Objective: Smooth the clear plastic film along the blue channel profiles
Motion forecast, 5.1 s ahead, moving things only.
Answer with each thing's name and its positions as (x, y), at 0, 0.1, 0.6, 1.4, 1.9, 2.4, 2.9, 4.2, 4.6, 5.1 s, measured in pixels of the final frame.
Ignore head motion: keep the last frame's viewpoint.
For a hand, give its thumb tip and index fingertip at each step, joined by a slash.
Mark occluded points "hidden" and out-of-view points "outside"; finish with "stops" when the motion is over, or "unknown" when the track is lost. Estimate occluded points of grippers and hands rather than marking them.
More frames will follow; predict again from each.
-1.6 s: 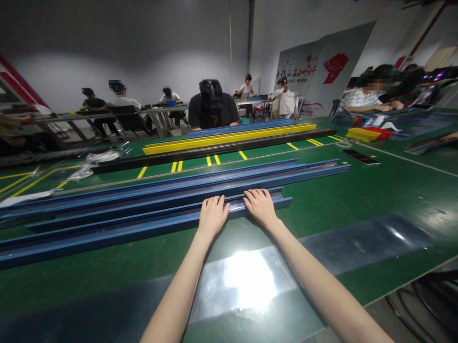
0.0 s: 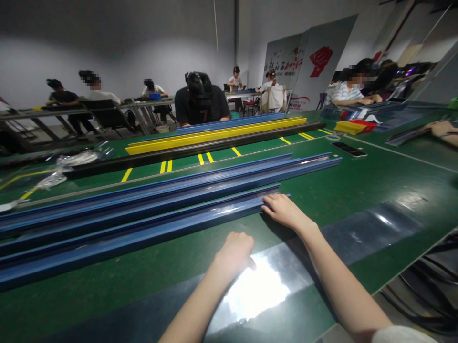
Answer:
clear plastic film strip: (242, 282) (243, 282) (242, 277) (231, 243) (227, 230) (223, 227) (223, 227) (220, 226) stops
left hand: (254, 270)/(248, 257) (254, 266)/(247, 257) (252, 258)/(247, 256) (234, 214)/(234, 216) (225, 217)/(228, 214) (214, 211)/(219, 210) (221, 207)/(221, 198) (234, 219)/(231, 203) stops
right hand: (263, 207)/(265, 205) (263, 207)/(265, 206) (262, 208)/(264, 206) (247, 224)/(245, 214) (265, 196)/(263, 199) (271, 192)/(265, 188) (241, 214)/(238, 199) (250, 205)/(248, 195) (264, 194)/(264, 189) (269, 192)/(272, 190)

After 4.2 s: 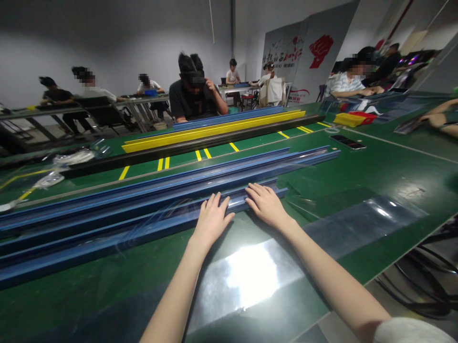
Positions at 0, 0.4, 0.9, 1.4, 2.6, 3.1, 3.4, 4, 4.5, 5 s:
clear plastic film strip: (218, 221) (218, 220) (218, 219) (217, 218) (215, 217) (214, 218) (212, 218) (211, 218) (209, 218) (207, 217)
right hand: (247, 200)/(246, 189) (262, 188)/(262, 184) (266, 186)/(270, 185) (253, 195)/(252, 187) (245, 201)/(244, 193) (259, 190)/(262, 186) (243, 205)/(243, 194) (254, 193)/(259, 187) (259, 189)/(263, 187) (246, 201)/(248, 192)

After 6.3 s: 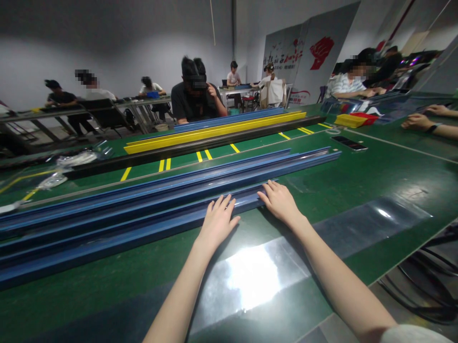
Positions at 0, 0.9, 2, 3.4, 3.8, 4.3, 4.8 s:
clear plastic film strip: (202, 218) (199, 217) (195, 217) (191, 215) (189, 216) stops
right hand: (259, 192)/(263, 187) (249, 200)/(251, 191) (267, 189)/(267, 183) (255, 197)/(257, 188) (261, 191)/(261, 185) (259, 193)/(258, 186) (253, 197)/(254, 189)

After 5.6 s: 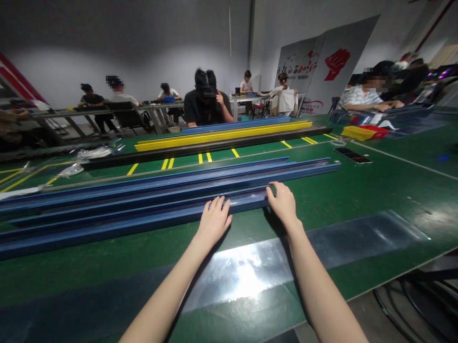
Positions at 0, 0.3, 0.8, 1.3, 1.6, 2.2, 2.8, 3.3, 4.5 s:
long blue channel profile: (159, 218) (162, 218) (166, 216) (168, 215) (170, 214) (170, 216) (167, 218) stops
left hand: (230, 215)/(231, 201) (245, 207)/(243, 198) (244, 208)/(246, 199) (243, 208)/(245, 199) stops
right hand: (268, 188)/(267, 184) (283, 184)/(272, 189) (274, 183)/(269, 190) (270, 184)/(272, 195) (271, 187)/(270, 195) (270, 190)/(270, 195) stops

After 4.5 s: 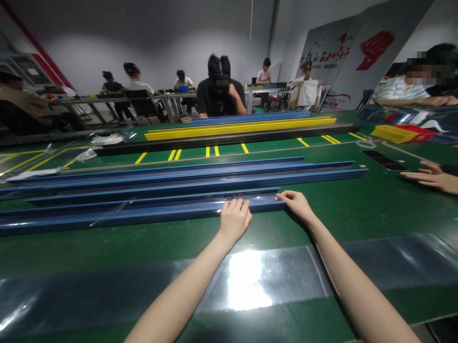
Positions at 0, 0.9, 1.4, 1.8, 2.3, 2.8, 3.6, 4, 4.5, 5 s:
clear plastic film strip: (182, 208) (182, 208) (181, 208) (181, 208) (182, 208) (182, 208) (177, 206) stops
right hand: (278, 195)/(278, 201) (278, 196)/(278, 202) (278, 196)/(279, 203) (277, 196)/(280, 203) (277, 196)/(280, 203) (278, 195)/(279, 202) (278, 195)/(280, 202) (280, 192)/(280, 198) (265, 194)/(269, 202) (254, 200)/(258, 205)

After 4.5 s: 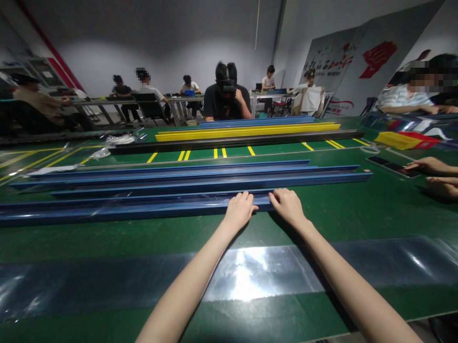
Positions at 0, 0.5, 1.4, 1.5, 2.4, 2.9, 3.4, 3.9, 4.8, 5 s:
left hand: (257, 207)/(251, 204) (255, 208)/(249, 205) (240, 209)/(237, 206) (240, 209)/(237, 205) (233, 210)/(235, 205) (234, 210)/(236, 206) (234, 210)/(236, 206) (235, 209)/(236, 205) (235, 210)/(234, 206) (235, 210)/(228, 207)
right hand: (272, 193)/(276, 202) (262, 199)/(265, 205) (265, 206)/(271, 208) (268, 206)/(272, 208) (275, 205)/(279, 205) (259, 206)/(260, 205) (255, 207)/(255, 205) (255, 208)/(253, 201) stops

